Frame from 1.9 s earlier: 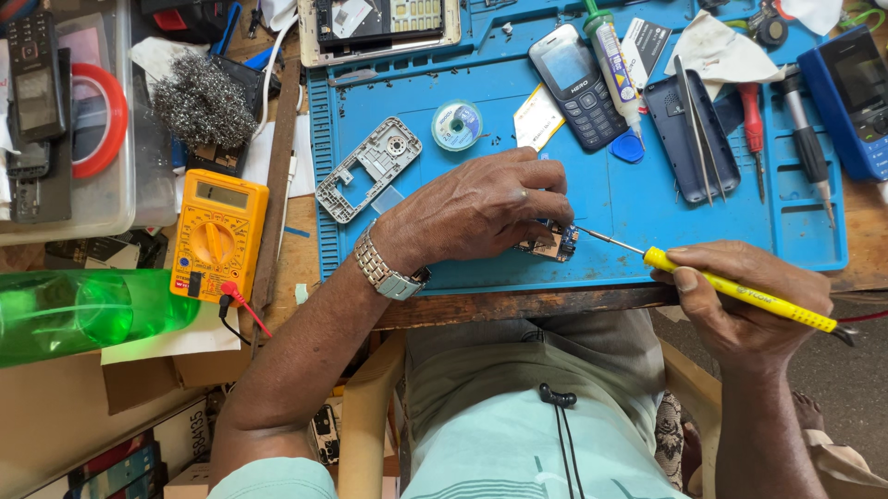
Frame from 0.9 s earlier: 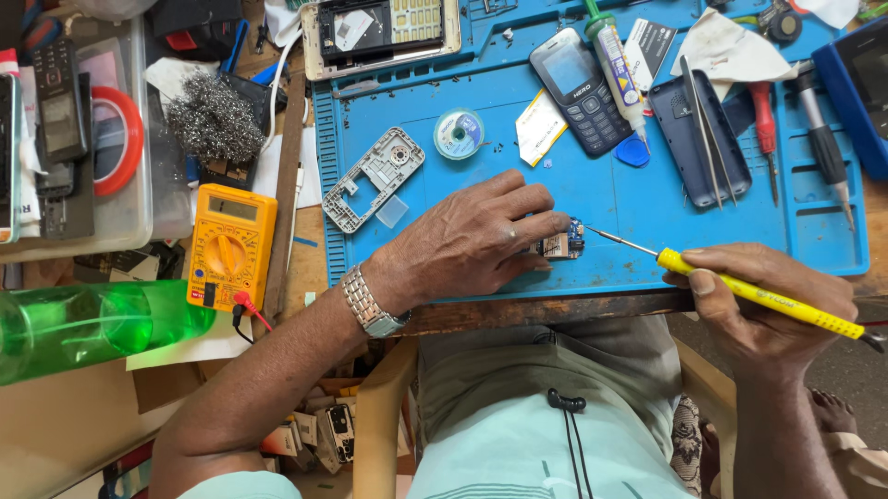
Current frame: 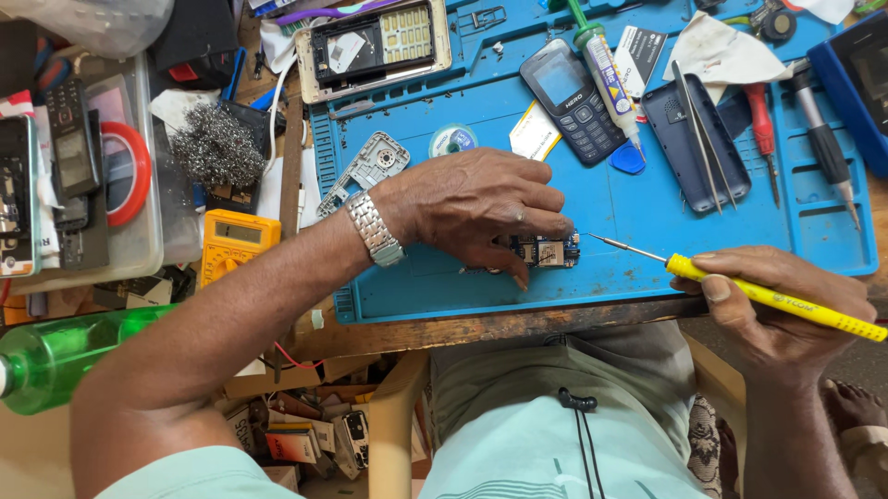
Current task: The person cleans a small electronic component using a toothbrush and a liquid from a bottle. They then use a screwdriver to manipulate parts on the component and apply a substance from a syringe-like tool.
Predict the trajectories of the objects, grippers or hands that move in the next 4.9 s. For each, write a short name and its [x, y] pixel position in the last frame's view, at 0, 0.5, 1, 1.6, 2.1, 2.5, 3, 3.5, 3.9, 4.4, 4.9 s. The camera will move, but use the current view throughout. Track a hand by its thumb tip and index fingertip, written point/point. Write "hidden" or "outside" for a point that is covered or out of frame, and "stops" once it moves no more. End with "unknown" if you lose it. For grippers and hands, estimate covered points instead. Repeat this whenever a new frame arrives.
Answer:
yellow soldering iron: [741, 288] [788, 280] [760, 155] [700, 249] [795, 206] [785, 205] [784, 206] [784, 208] [770, 230] [733, 260] [713, 253]
metal tweezers: [705, 137] [705, 137] [708, 149] [540, 242] [499, 241] [507, 241] stops
left hand: [519, 285]/[563, 231] [578, 194]/[578, 172] [659, 89]/[667, 47] [552, 256]/[552, 245] [524, 229]/[519, 223] [531, 228]/[531, 220] [533, 232]/[534, 221] stops
right hand: [707, 264]/[709, 262] [781, 270]/[780, 244] [721, 185]/[741, 134] [622, 279]/[683, 250] [704, 230]/[760, 217] [700, 226]/[749, 220] [701, 228]/[749, 219] [704, 229]/[749, 221] [743, 257]/[749, 208] [686, 239]/[690, 232] [669, 231]/[673, 225]

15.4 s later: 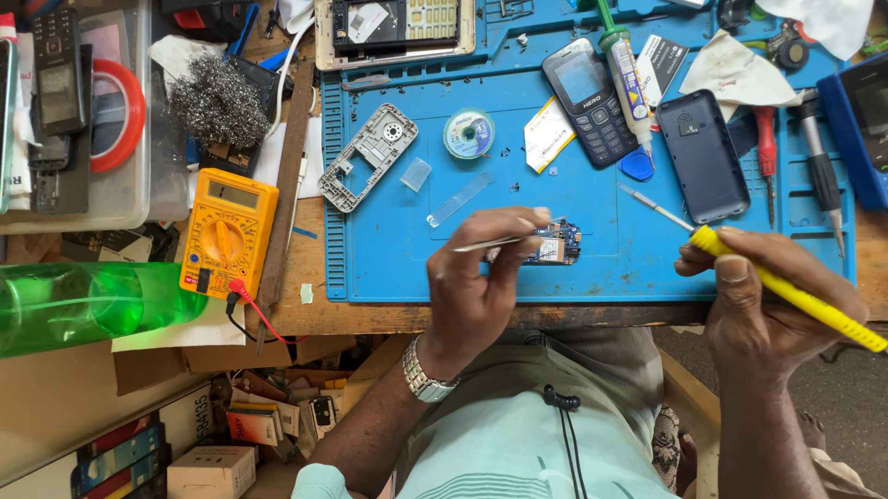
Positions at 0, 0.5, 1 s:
yellow soldering iron: [760, 273] outside outside
metal tweezers: [499, 241] [499, 162] [534, 197]
left hand: [532, 239]/[522, 224] [484, 192]/[491, 155] [515, 208]/[526, 172]
right hand: [725, 254]/[720, 238] outside outside

